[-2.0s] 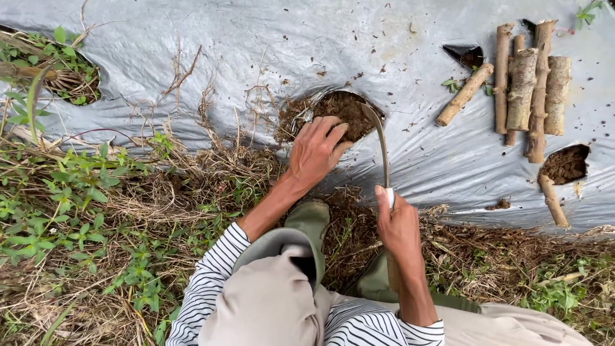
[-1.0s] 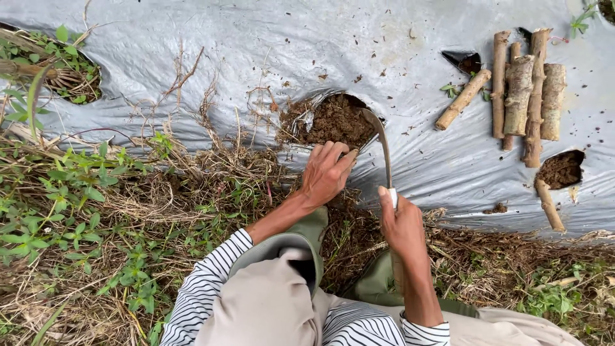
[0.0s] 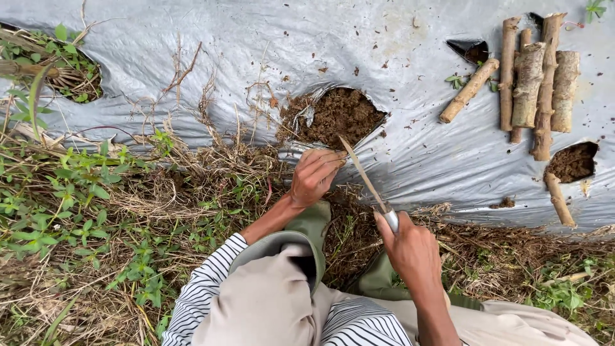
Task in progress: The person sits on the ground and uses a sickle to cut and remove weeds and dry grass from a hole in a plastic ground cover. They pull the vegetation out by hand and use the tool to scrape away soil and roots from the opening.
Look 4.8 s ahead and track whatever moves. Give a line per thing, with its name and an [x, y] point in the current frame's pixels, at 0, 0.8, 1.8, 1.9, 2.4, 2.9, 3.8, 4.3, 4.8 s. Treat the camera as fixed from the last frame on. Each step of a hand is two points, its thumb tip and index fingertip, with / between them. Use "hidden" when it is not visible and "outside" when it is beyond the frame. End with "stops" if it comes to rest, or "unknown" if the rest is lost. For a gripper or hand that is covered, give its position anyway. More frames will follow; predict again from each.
curved sickle with wooden handle: [377, 196] [389, 179] [396, 177] [374, 169] [394, 154] [403, 136] [429, 94] stops
left hand: [338, 165]/[342, 165] [340, 165]/[344, 166] [342, 164]/[345, 165] [341, 164]/[344, 166] [304, 113]/[298, 91] [281, 167]/[278, 160] [371, 137]/[364, 110] [359, 132]/[356, 117] [356, 130]/[352, 122]
right hand: [379, 218]/[397, 231] [378, 194]/[381, 220] [386, 197]/[389, 222] [367, 183]/[370, 205] [380, 173]/[379, 202] [388, 153]/[386, 186] [410, 111]/[411, 125] [416, 108]/[413, 122] [417, 111]/[414, 123]

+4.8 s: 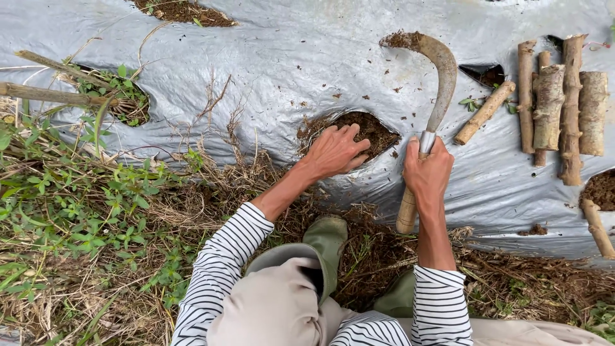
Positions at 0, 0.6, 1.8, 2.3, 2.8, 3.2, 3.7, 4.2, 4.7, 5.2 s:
curved sickle with wooden handle: [433, 121] [441, 119] [406, 197] [382, 181] [409, 213] [404, 206] [380, 205] [412, 223] [380, 206] [379, 214]
handful of brown soil: hidden [330, 85] [286, 81] stops
left hand: [364, 154]/[360, 146] [341, 92]/[332, 87] [330, 167]/[325, 152] [337, 165]/[336, 151] [334, 170]/[330, 154] [338, 168]/[334, 154] [343, 178]/[336, 159] [342, 177]/[336, 173] [337, 176]/[325, 174] [318, 166]/[310, 171]
right hand: [420, 137]/[417, 148] [421, 136]/[422, 152] [404, 214]/[417, 236] [374, 193]/[382, 212] [399, 230]/[400, 252] [391, 221]/[393, 245] [369, 214]/[372, 236] [394, 237]/[398, 267] [370, 213]/[374, 235] [371, 228]/[387, 246]

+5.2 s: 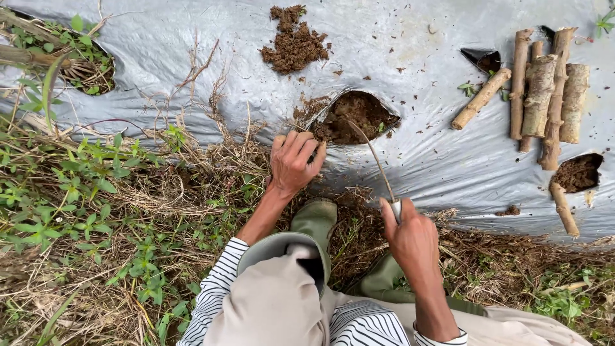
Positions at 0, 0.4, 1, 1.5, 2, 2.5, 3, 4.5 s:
curved sickle with wooden handle: [389, 188] [382, 184] [370, 161] [404, 187] [387, 167] [395, 174] [411, 187] [407, 199]
left hand: [325, 140]/[317, 145] [321, 134]/[315, 140] [322, 132]/[317, 132] [323, 134]/[318, 135] [324, 134]/[320, 133] [322, 135]/[318, 133] [322, 136]/[318, 135] [331, 130]/[328, 120]
right hand: [382, 202]/[395, 219] [374, 196]/[388, 215] [365, 173]/[369, 191] [392, 197]/[393, 222] [376, 176]/[376, 193] [382, 184]/[384, 206] [400, 196]/[397, 219] [408, 217]/[434, 225]

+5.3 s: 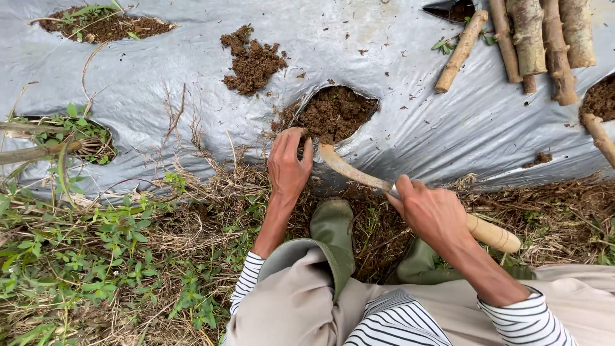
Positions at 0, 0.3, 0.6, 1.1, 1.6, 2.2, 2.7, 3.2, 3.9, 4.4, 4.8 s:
curved sickle with wooden handle: [386, 186] [383, 191] [419, 170] [407, 86] [409, 83] [407, 84] [411, 84] [407, 88] [392, 165] [368, 191] [365, 184]
handful of brown soil: hidden hidden hidden hidden hidden hidden [311, 54] [291, 62] stops
left hand: [308, 138]/[306, 132] [305, 137]/[301, 129] [313, 131]/[309, 124] [356, 119]/[349, 91] [345, 117]/[341, 110] [352, 116]/[351, 104] [319, 60]/[307, 48] [313, 53]/[290, 12] [290, 145]/[291, 125] [290, 153]/[292, 128] [291, 154]/[290, 129]
right hand: [392, 195]/[408, 193] [388, 202]/[404, 190] [410, 187]/[426, 198] [389, 107]/[399, 122] [395, 101]/[409, 117] [393, 101]/[407, 119] [393, 103]/[411, 120] [397, 108]/[400, 123] [389, 181]/[401, 196] [364, 209]/[384, 219] [360, 201]/[376, 213]

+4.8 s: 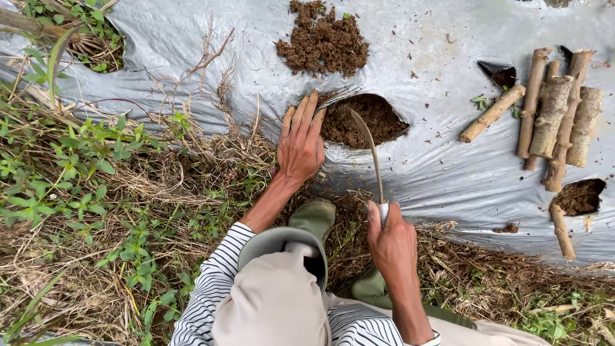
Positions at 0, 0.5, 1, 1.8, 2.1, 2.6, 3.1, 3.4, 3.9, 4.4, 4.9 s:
curved sickle with wooden handle: [380, 188] [380, 177] [402, 194] [414, 193] [409, 192] [382, 175] [395, 191] [395, 181] [420, 204] [404, 191] [413, 200]
right hand: [371, 202]/[376, 218] [374, 186]/[378, 201] [390, 210]/[397, 224] [399, 202]/[399, 223] [396, 207]/[397, 217] [370, 181]/[368, 200] [385, 201]/[382, 217] [383, 188]/[380, 205] [405, 213]/[403, 233] [389, 197]/[384, 217] [401, 213]/[403, 229]

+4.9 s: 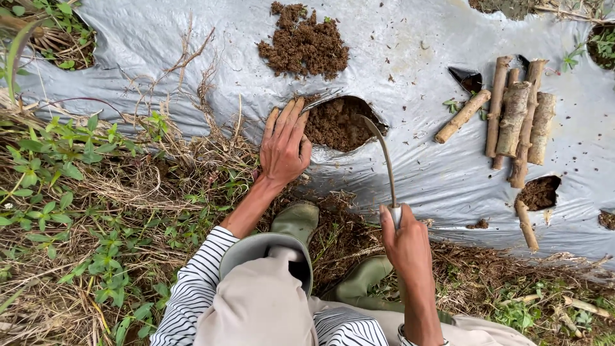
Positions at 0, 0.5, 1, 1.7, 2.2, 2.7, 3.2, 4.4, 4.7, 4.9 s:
curved sickle with wooden handle: [393, 195] [368, 202] [344, 186] [378, 203] [424, 160] [425, 127] [429, 125] [424, 125] [416, 126] [435, 154]
handful of brown soil: hidden hidden hidden hidden hidden hidden hidden [366, 45] [347, 20] [347, 20]
left hand: [303, 137]/[308, 112] [302, 137]/[308, 112] [298, 135]/[305, 110] [299, 136]/[302, 110] [362, 139]/[362, 109] [365, 130]/[364, 113] [362, 126]/[362, 112] [379, 59]/[379, 48] [365, 52]/[382, 16] [373, 77]/[376, 33]
right hand: [383, 208]/[385, 224] [361, 221]/[375, 230] [338, 196]/[353, 204] [372, 214]/[388, 220] [394, 173]/[400, 185] [410, 138]/[404, 152] [414, 135]/[408, 151] [406, 137]/[402, 155] [398, 139]/[396, 143] [419, 169]/[417, 161]

